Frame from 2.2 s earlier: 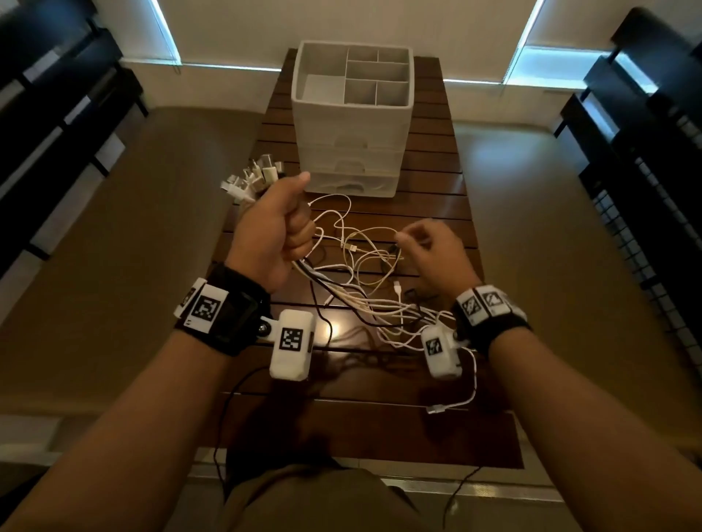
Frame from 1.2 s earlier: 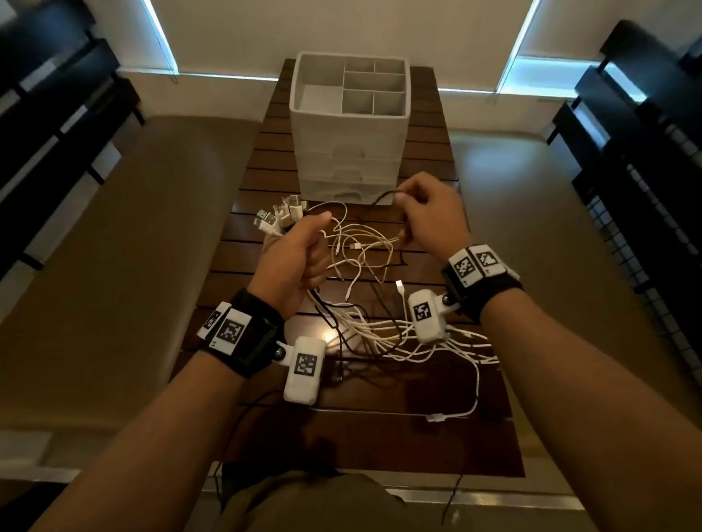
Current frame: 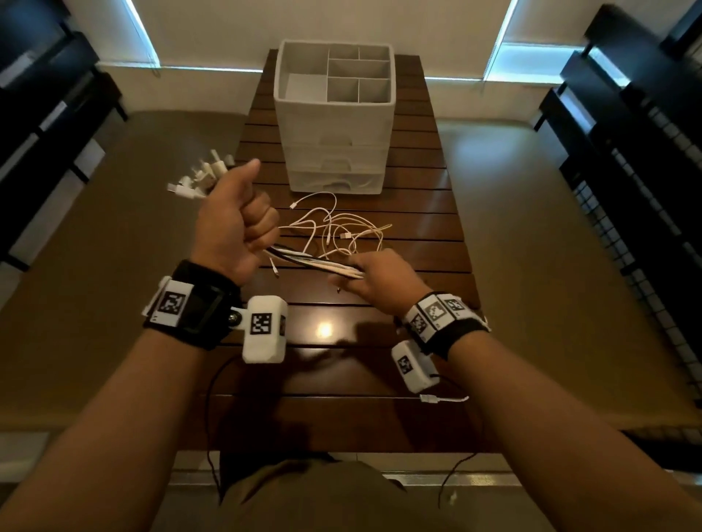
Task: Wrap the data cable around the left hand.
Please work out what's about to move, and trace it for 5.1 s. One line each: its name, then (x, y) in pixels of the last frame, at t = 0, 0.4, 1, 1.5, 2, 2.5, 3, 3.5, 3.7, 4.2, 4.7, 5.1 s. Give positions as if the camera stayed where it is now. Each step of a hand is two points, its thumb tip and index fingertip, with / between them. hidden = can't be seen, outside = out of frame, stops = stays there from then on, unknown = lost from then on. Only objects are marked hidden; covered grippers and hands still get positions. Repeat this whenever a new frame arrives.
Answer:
bundle of white and black data cables: (310, 261) (317, 267) (309, 275) (303, 288) (267, 257) (301, 289) (318, 306) (322, 309) (329, 312) (336, 296) (336, 301) (323, 286)
thin beige data cable: (364, 233) (364, 233) (364, 233) (364, 233) (364, 233) (364, 233) (348, 230) (337, 187) (343, 202) (329, 198) (332, 219) (309, 225)
long white data cable: (327, 222) (327, 222) (327, 222) (327, 222) (327, 222) (327, 222) (327, 222) (319, 198) (319, 212) (320, 213) (323, 220) (313, 212)
left hand: (260, 167)/(230, 209) (233, 174)/(207, 214) (206, 176)/(182, 216) (207, 183)/(186, 216) (129, 140)/(109, 186) (194, 172)/(177, 207) (268, 206)/(260, 245) (290, 216)/(291, 238) (297, 216)/(313, 227) (298, 200)/(316, 207) (300, 214)/(305, 216) (291, 205)/(295, 206)
right hand: (333, 277)/(341, 278) (417, 284)/(429, 298) (410, 300)/(436, 309) (374, 312)/(385, 269) (378, 291)/(376, 292) (367, 303)/(378, 264) (361, 234)/(363, 216) (359, 146)/(359, 156) (353, 154)/(353, 161) (335, 192)/(336, 204) (376, 187)/(402, 166) (326, 246)/(333, 250)

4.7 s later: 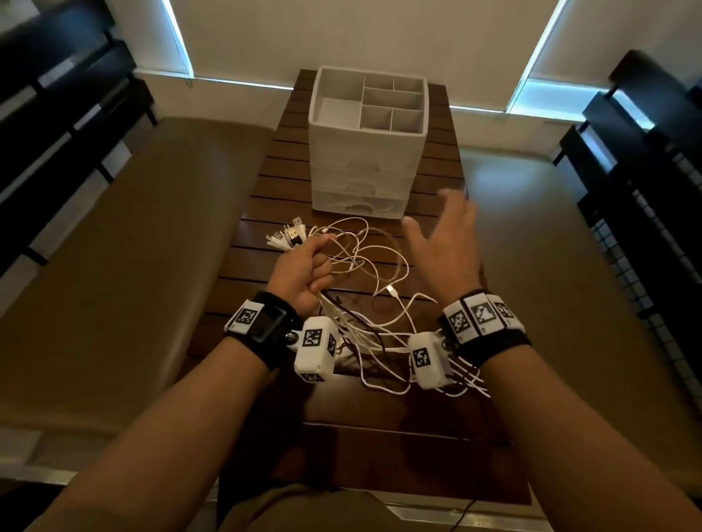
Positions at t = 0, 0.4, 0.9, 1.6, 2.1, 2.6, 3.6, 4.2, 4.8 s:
bundle of white and black data cables: (356, 329) (345, 314) (345, 314) (340, 326) (338, 315) (334, 309) (343, 318) (338, 347) (336, 320)
thin beige data cable: (367, 252) (347, 258) (369, 254) (341, 252) (348, 262) (377, 253) (365, 293) (350, 251) (360, 285)
long white data cable: (351, 247) (343, 239) (347, 248) (352, 221) (360, 248) stops
left hand: (327, 238)/(333, 241) (320, 229)/(325, 231) (296, 217)/(308, 223) (326, 239)/(339, 249) (297, 229)/(297, 235) (275, 217)/(288, 229) (301, 216)/(312, 229) (355, 265)/(360, 286) (340, 232)/(351, 249)
right hand: (407, 219)/(435, 200) (352, 274)/(358, 278) (417, 266)/(412, 267) (334, 255)/(338, 250) (387, 285)/(393, 289) (445, 278)/(451, 284) (419, 333)/(425, 340) (345, 204)/(331, 216) (338, 233)/(338, 236)

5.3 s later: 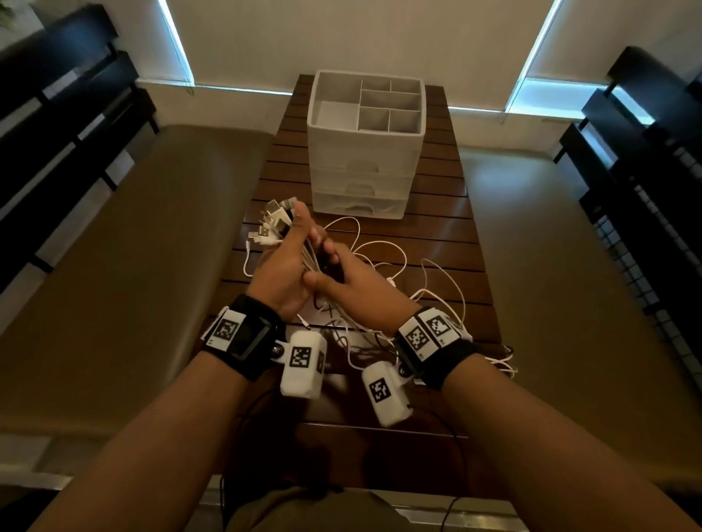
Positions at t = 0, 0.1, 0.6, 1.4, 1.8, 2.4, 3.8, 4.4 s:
bundle of white and black data cables: (320, 274) (318, 275) (343, 297) (336, 315) (337, 327) (343, 333) (327, 287) (331, 292)
left hand: (301, 205)/(317, 239) (290, 206)/(310, 236) (283, 196)/(256, 234) (244, 201)/(216, 233) (269, 220)/(248, 250) (285, 223)/(261, 251) (238, 193)/(208, 230) (225, 192)/(198, 230)
right hand: (307, 272)/(315, 247) (310, 282)/(313, 269) (377, 328)/(392, 337) (409, 364)/(428, 358) (379, 303)/(385, 302) (377, 281)/(374, 280) (414, 302)/(431, 314) (421, 319)/(434, 331)

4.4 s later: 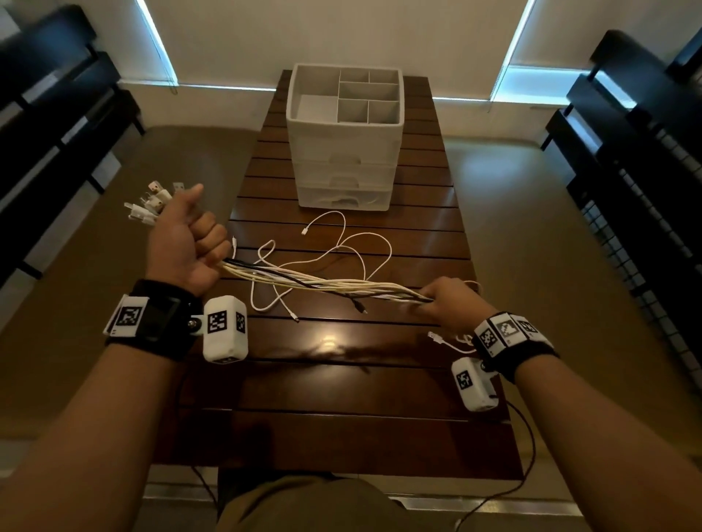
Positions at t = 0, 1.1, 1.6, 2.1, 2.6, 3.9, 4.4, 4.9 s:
bundle of white and black data cables: (313, 283) (288, 329) (304, 312) (315, 305) (321, 307) (285, 289) (295, 283) (269, 274)
long white data cable: (342, 242) (328, 249) (301, 263) (317, 265) (324, 253) hidden hidden hidden
left hand: (201, 187)/(175, 226) (243, 247)/(231, 268) (290, 219)/(306, 233) (306, 212)/(303, 243) (322, 247)/(313, 265) (251, 197)/(228, 230) (206, 194)/(183, 226) (143, 178)/(125, 214)
right hand: (405, 308)/(418, 318) (322, 256)/(325, 263) (301, 284)/(311, 290) (317, 279)/(325, 273) (321, 211)/(304, 195) (284, 312)/(298, 312) (370, 306)/(385, 311) (346, 311)/(358, 308)

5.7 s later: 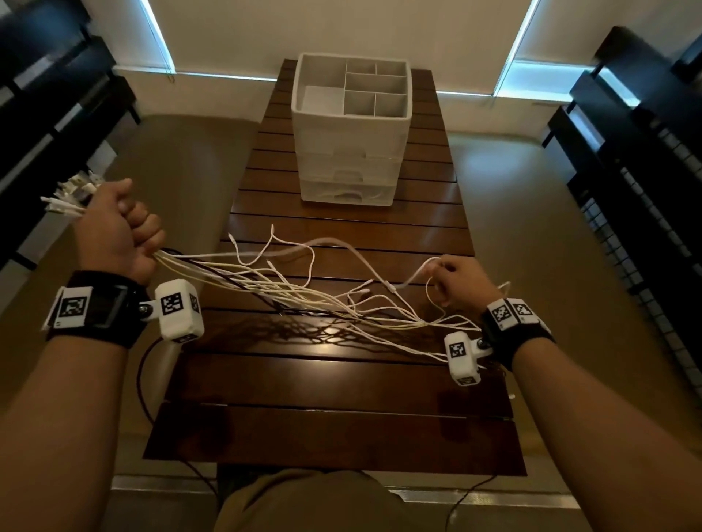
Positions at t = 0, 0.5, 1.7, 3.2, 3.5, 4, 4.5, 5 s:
bundle of white and black data cables: (285, 292) (290, 296) (291, 304) (252, 310) (252, 312) (263, 316) (301, 307) (327, 315)
short white data cable: (287, 243) (287, 243) (287, 243) (243, 217) (246, 204) (245, 207) (265, 239) (288, 226)
left hand: (131, 180)/(116, 213) (144, 185)/(130, 216) (223, 193)/(207, 227) (207, 239)/(195, 271) (215, 240)/(207, 267) (233, 238)/(242, 256) (286, 211)/(291, 232) (324, 238)/(312, 261)
right hand: (430, 266)/(425, 279) (425, 308)/(414, 277) (323, 285)/(318, 271) (274, 246)/(279, 222) (291, 231)/(299, 213) (283, 232)/(284, 244) (310, 288)/(312, 293) (349, 220)/(337, 237)

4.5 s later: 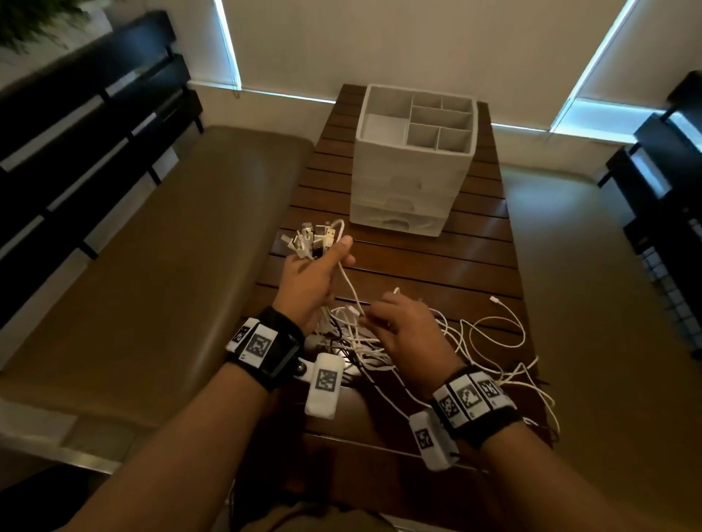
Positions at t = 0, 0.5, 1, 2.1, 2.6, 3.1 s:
bundle of white and black data cables: (351, 338) (379, 350) (382, 347) (379, 340) (379, 355) (375, 344)
short white data cable: (347, 280) (367, 270) (388, 270) hidden hidden hidden
left hand: (348, 240)/(349, 261) (383, 272)/(370, 294) (375, 263)/(380, 276) (392, 236)/(394, 268) unknown
right hand: (360, 318)/(361, 322) (411, 257)/(395, 271) (395, 249)/(382, 245) (401, 235)/(439, 197) (316, 241)/(349, 247) (368, 224)/(376, 193)

